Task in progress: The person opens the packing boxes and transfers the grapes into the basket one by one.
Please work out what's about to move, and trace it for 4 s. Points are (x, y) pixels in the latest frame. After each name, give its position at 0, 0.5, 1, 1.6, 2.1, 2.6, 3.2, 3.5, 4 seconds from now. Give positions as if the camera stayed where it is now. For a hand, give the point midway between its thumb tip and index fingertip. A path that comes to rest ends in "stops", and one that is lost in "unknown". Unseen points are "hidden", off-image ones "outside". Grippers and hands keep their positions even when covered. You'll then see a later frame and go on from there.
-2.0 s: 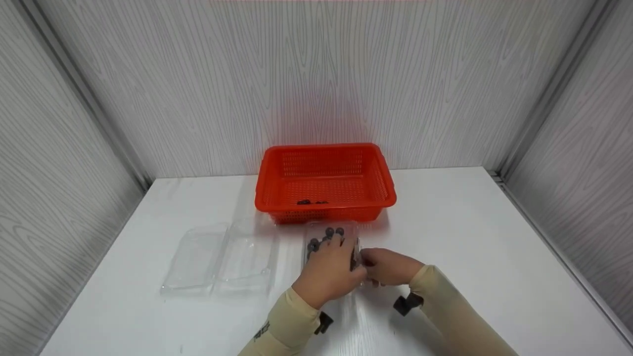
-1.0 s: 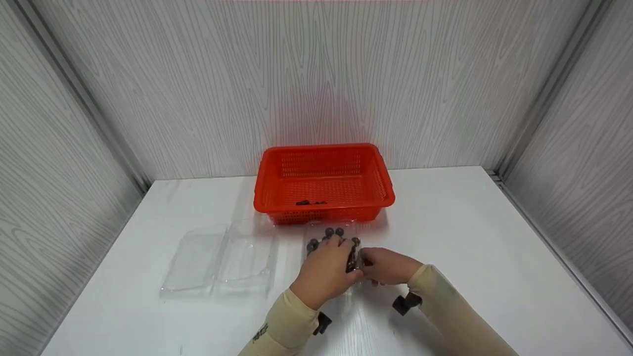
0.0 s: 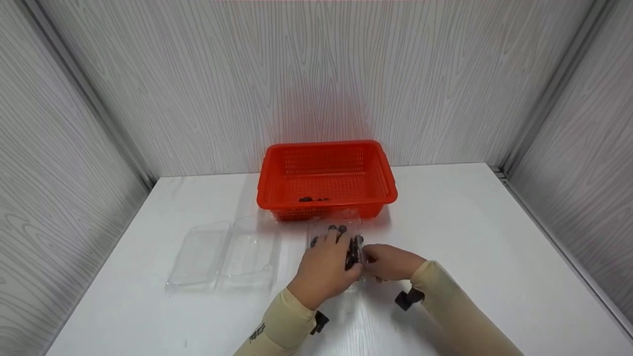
clear plastic clamshell box: (334, 251) (334, 251) (332, 251) (326, 251) (318, 252) (314, 252) stops
left hand: (350, 243) (355, 243) (339, 239) (308, 235) (278, 231) (265, 237) (260, 250) (260, 249) (267, 218)
right hand: (356, 264) (355, 263) (359, 265) (360, 266) (360, 266) (360, 265) (360, 264) (359, 264) (362, 244)

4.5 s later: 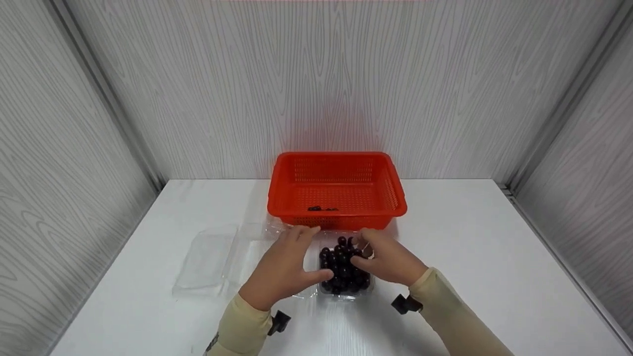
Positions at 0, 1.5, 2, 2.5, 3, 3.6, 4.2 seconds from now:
left hand: (322, 246) (323, 275) (324, 280) (325, 277) stops
right hand: (349, 250) (343, 269) (342, 268) (338, 267) (336, 268) (339, 266) (344, 256)

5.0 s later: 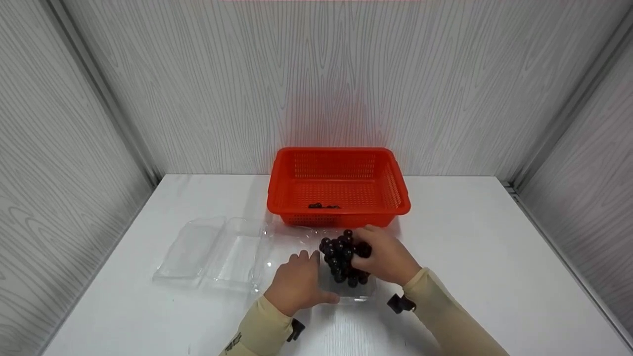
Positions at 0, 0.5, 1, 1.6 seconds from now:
bunch of dark grapes: (346, 258) (348, 254) (349, 249) (358, 236)
right hand: (348, 246) (350, 243) (353, 239) (364, 228)

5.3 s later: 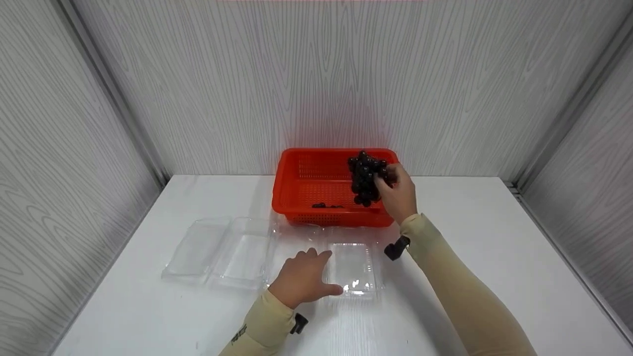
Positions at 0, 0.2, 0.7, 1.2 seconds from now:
bunch of dark grapes: (368, 177) (366, 179) (367, 183) (356, 196)

